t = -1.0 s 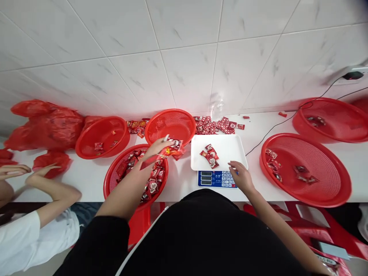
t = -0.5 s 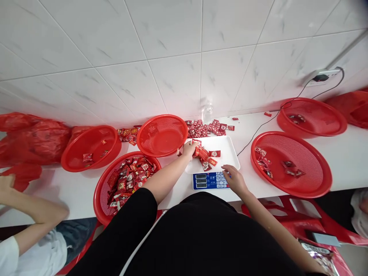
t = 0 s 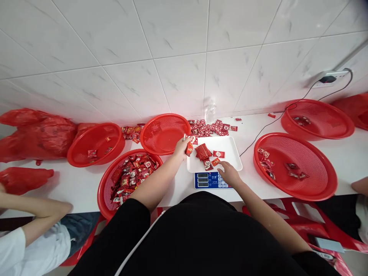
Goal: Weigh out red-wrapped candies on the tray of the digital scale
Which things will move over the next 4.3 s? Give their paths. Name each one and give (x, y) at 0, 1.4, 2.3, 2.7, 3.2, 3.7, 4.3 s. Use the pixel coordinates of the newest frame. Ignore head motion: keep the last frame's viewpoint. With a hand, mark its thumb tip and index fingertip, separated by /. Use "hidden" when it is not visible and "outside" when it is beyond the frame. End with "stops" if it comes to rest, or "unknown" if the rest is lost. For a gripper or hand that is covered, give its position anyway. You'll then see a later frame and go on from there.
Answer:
bunch of red candy packets: (212, 164) (204, 196) (254, 192) (261, 194) (246, 167) (233, 162) (241, 175)
right hand: (219, 168)/(216, 162) (215, 190)/(210, 187) (245, 178)/(238, 178) (253, 180)/(247, 178) (243, 159)/(239, 155) (233, 154)/(229, 152) (242, 169)/(237, 165)

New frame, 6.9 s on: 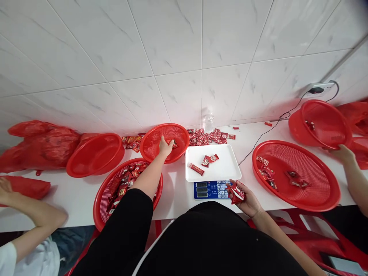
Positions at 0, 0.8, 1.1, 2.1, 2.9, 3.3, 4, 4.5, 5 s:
red plastic colander: (164, 143) (164, 143) (164, 143) (164, 143) (160, 143) (123, 129) (46, 144) (149, 139) (162, 145)
bunch of red candy packets: (236, 193) (239, 193) (238, 194) (236, 195) (227, 194) (224, 195) (223, 198) (222, 198) (226, 199)
handful of red and yellow candies: (172, 143) (172, 143) (172, 143) (172, 143) (170, 144) (148, 150) (100, 164) stops
left hand: (174, 141)/(166, 136) (212, 165)/(213, 161) (208, 162)/(210, 160) (185, 148)/(184, 149) (169, 157)/(171, 153) (126, 148)/(127, 144) (46, 148)/(51, 143) (149, 158)/(152, 154) (156, 161)/(162, 160)
right hand: (236, 184)/(232, 181) (239, 185)/(235, 181) (238, 185)/(234, 181) (236, 186)/(232, 182) (226, 185)/(223, 181) (222, 188)/(221, 181) (219, 190)/(217, 185) (221, 189)/(218, 185) (224, 190)/(222, 186)

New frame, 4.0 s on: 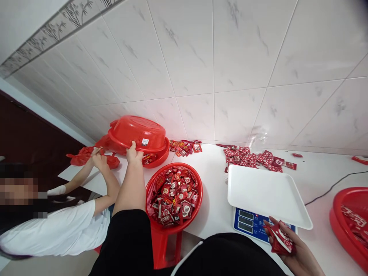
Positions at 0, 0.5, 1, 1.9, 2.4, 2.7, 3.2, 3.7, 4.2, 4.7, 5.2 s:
red plastic colander: (137, 134) (203, 144) (211, 152) (216, 153) stops
bunch of red candy packets: (281, 238) (281, 238) (287, 242) (270, 192) stops
few red-wrapped candies: hidden hidden hidden hidden hidden (178, 178) (247, 188) (261, 193) stops
few red-wrapped candies: hidden hidden hidden hidden hidden hidden hidden hidden (190, 188) (228, 178) (253, 174)
left hand: (136, 137)/(139, 134) (198, 161)/(200, 159) (201, 166)/(207, 166) (207, 182)/(204, 173) (194, 185)/(190, 181) (186, 178)/(184, 174) (255, 187)/(249, 183) (206, 183)/(201, 174) (188, 183)/(188, 181) (224, 174)/(224, 176) (250, 176)/(252, 168)
right hand: (279, 225)/(273, 218) (284, 225)/(278, 218) (289, 229)/(283, 222) (291, 195)/(287, 186) (300, 217)/(294, 210) (304, 220)/(298, 213) (310, 226)/(302, 219) (307, 230)/(300, 223) (296, 226)/(288, 219) (299, 227)/(292, 220) (310, 234)/(301, 226)

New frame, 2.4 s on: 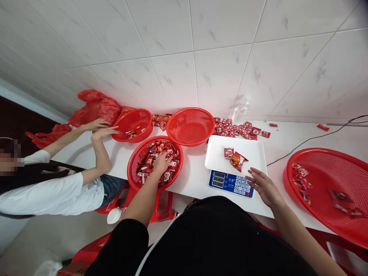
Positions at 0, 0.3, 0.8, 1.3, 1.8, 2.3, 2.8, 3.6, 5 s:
few red-wrapped candies: hidden (155, 151) (218, 155) (228, 159) (228, 159) (228, 159) (228, 159) (228, 159) hidden
few red-wrapped candies: hidden hidden hidden hidden (168, 159) (201, 148) (226, 144) (224, 149) hidden
small bunch of red candy packets: hidden hidden hidden hidden hidden hidden hidden (210, 164) (249, 195)
left hand: (171, 157)/(169, 153) (163, 151)/(161, 147) (224, 154)/(221, 151) (182, 154)/(179, 146) (165, 155)/(167, 153) (198, 145)/(198, 147) (223, 146)/(226, 138) (216, 159)/(216, 155) (238, 161)/(237, 153)
right hand: (253, 174)/(251, 169) (255, 175)/(253, 171) (258, 179)/(255, 175) (256, 181)/(253, 177) (248, 180)/(245, 176) (250, 180)/(248, 176) (257, 184)/(253, 180) (248, 169)/(244, 164) (254, 192)/(250, 187)

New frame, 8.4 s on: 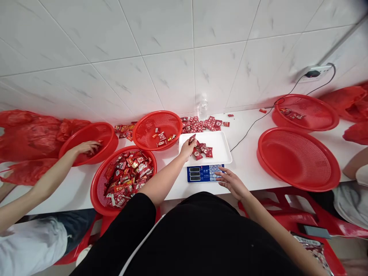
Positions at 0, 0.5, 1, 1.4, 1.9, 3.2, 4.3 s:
handful of red-wrapped candies: (194, 144) (188, 141) (191, 145) (196, 148) (195, 146) (152, 176) (176, 170)
handful of red-wrapped candies: hidden hidden hidden hidden hidden (187, 149) (268, 163)
left hand: (197, 139)/(196, 139) (190, 138)/(190, 139) (194, 147)/(192, 144) (201, 155)/(198, 152) (194, 148)/(192, 145) (153, 182)/(149, 178) (175, 173)/(177, 167)
right hand: (221, 172)/(219, 168) (220, 173)/(217, 169) (216, 173)/(214, 169) (218, 174)/(215, 170) (219, 174)/(217, 170) (190, 154)/(190, 146) (225, 139)/(230, 131)

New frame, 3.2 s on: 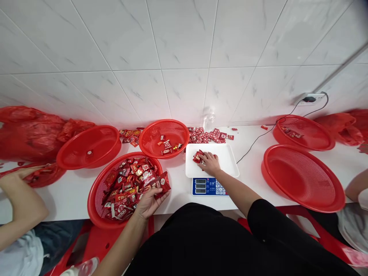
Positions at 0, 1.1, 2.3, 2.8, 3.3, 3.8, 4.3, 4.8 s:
handful of red-wrapped candies: (160, 184) (185, 179) (214, 163) stops
handful of red-wrapped candies: (200, 157) (286, 177) stops
handful of red-wrapped candies: hidden hidden hidden hidden hidden (136, 178) (132, 181) (188, 165)
left hand: (162, 190)/(160, 186) (187, 182)/(189, 176) (211, 155)/(205, 152) (148, 186)/(139, 179) (140, 183)/(136, 181) (143, 176)/(137, 172) (140, 176)/(135, 172) (192, 164)/(188, 159)
right hand: (199, 163)/(199, 155) (234, 151)/(239, 143) (280, 167)/(280, 163) (251, 165)/(252, 157) (227, 171)/(225, 164) (231, 171)/(229, 167) (234, 172)/(231, 168) (237, 171)/(233, 167)

